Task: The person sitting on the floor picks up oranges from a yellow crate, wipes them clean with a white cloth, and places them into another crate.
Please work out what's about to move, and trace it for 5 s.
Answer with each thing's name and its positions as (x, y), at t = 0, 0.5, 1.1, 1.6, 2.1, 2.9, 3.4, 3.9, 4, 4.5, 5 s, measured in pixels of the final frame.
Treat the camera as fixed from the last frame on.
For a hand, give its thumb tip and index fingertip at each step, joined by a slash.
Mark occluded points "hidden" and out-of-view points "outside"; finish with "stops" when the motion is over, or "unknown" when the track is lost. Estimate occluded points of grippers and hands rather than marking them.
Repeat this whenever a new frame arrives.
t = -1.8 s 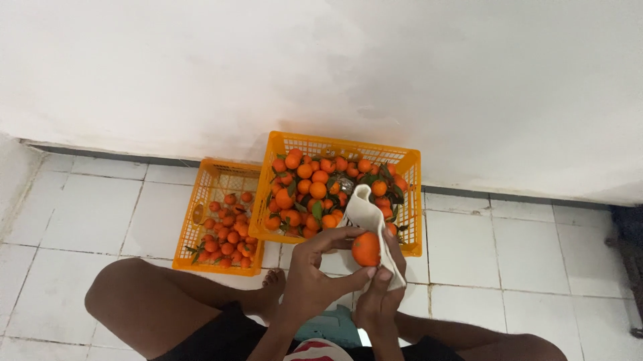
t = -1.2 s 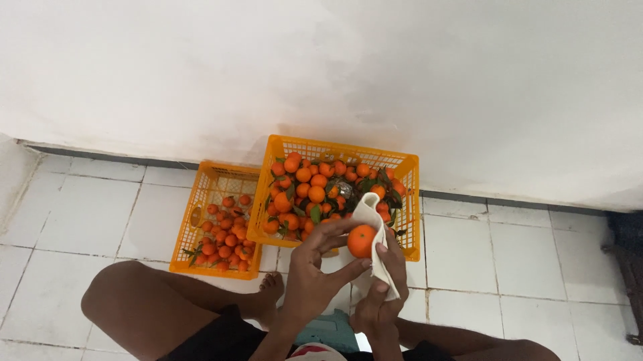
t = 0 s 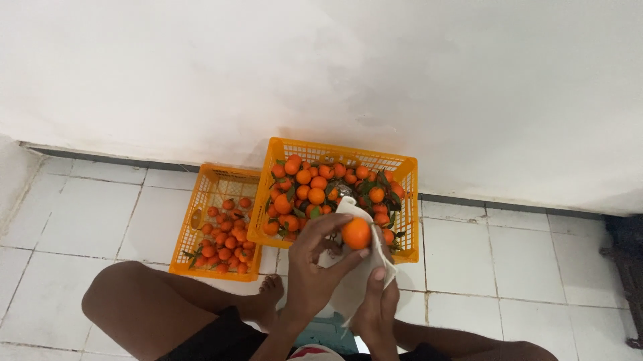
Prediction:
orange: (357, 233) (361, 236) (357, 239) (371, 241) (377, 249) (360, 235) (368, 245) (373, 254) (376, 260) (368, 253) (366, 243)
white cloth with printed lettering: (366, 257) (369, 246) (360, 233) (356, 226) (363, 231) (368, 249) (366, 233) (370, 235) (372, 236) (367, 234) (363, 232)
left hand: (365, 257)/(350, 219) (360, 260)/(347, 214) (364, 263)/(355, 223) (368, 262)/(365, 231) (377, 270)/(372, 231) (359, 256)/(357, 221) (364, 269)/(361, 231) (370, 276)/(369, 240) (374, 282)/(376, 246) (369, 277)/(363, 240) (369, 265)/(364, 230)
right hand: (380, 270)/(376, 233) (383, 259)/(380, 223) (375, 253)/(367, 221) (394, 245)/(380, 215) (408, 240)/(387, 227) (385, 270)/(379, 235) (387, 254)/(381, 221) (404, 247)/(381, 229) (412, 240)/(384, 229) (395, 244)/(373, 234) (394, 242)/(372, 229)

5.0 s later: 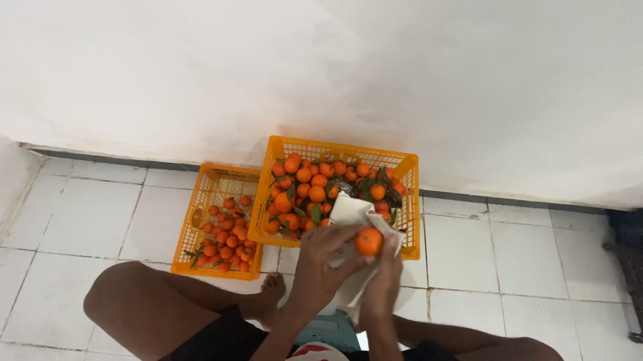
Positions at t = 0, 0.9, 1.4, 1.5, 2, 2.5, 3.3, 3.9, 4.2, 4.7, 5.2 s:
orange: (369, 242) (352, 254) (354, 265) (354, 265) (355, 255) (353, 235) (363, 237) (373, 250) (376, 249) (376, 248) (361, 235)
white cloth with printed lettering: (366, 231) (365, 257) (369, 261) (370, 261) (368, 258) (362, 250) (360, 264) (365, 266) (366, 269) (372, 250) (366, 242)
left hand: (371, 264)/(367, 228) (350, 279)/(356, 236) (348, 287)/(358, 249) (346, 289)/(357, 248) (351, 277)/(355, 239) (348, 265)/(343, 222) (366, 257)/(357, 223) (377, 273)/(372, 238) (378, 271)/(374, 235) (378, 270)/(374, 236) (363, 260)/(355, 222)
right hand: (396, 240)/(375, 227) (369, 285)/(359, 258) (387, 281)/(365, 255) (387, 281)/(364, 253) (383, 275)/(368, 241) (354, 276)/(359, 247) (392, 264)/(369, 246) (405, 251)/(379, 238) (401, 253)/(373, 237) (408, 243)/(384, 229) (386, 244)/(373, 217)

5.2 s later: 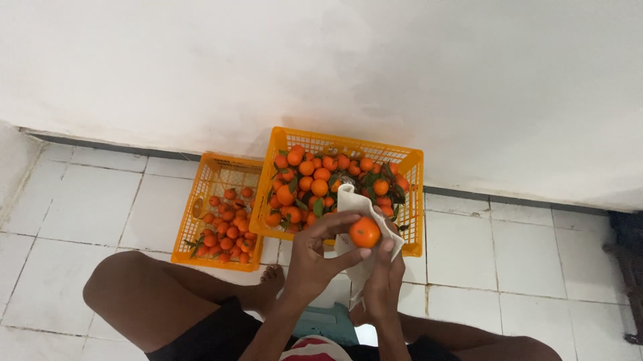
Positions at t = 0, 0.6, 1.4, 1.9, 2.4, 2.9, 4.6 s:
orange: (365, 232) (374, 233) (357, 240) (353, 236) (357, 247) (346, 225) hidden
white cloth with printed lettering: (369, 239) (365, 221) (370, 240) (365, 251) (362, 257) (356, 256) hidden
left hand: (366, 257)/(359, 218) (373, 253)/(367, 221) (359, 261)/(357, 224) (346, 255)/(350, 220) (347, 265)/(356, 231) (343, 244)/(342, 213) (260, 191)/(256, 180)
right hand: (390, 241)/(376, 213) (395, 241)/(380, 216) (380, 266)/(373, 229) (380, 262)/(367, 229) (385, 253)/(361, 237) (380, 248)/(359, 244) unknown

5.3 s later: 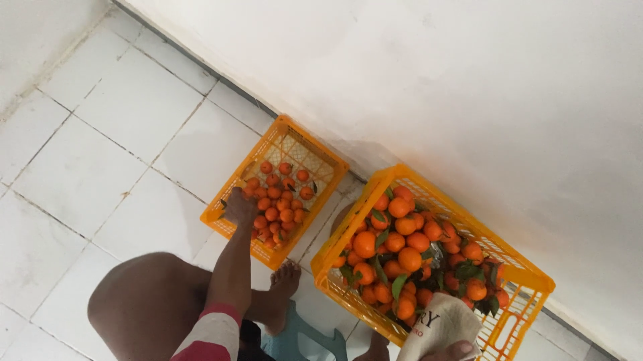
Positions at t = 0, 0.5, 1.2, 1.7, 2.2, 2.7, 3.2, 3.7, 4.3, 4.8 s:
white cloth with printed lettering: hidden hidden (435, 295) (491, 266) (473, 261) (465, 257) (457, 258) (453, 258) (445, 266) (431, 267)
left hand: (253, 197)/(242, 194) (259, 204)/(251, 196) (264, 193)/(256, 180) (368, 225)/(373, 212) (361, 223)/(363, 223) (360, 218)/(359, 220) (372, 205)/(364, 188) (361, 230)/(360, 228) (357, 186)/(364, 174) (367, 188)/(366, 181)

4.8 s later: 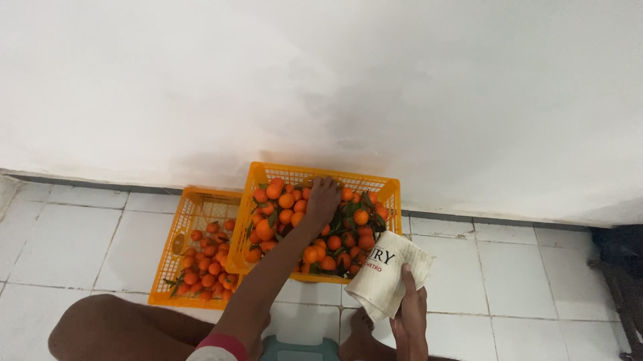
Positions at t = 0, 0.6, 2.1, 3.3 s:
white cloth with printed lettering: (388, 274) (392, 273) (410, 269) (419, 274)
left hand: (329, 200)/(328, 194) (329, 208)/(333, 193) (343, 205)/(336, 193) (347, 237)/(369, 227)
right hand: (406, 268)/(395, 267) (409, 269)/(399, 266) (429, 269)/(420, 263) (441, 274)/(430, 270)

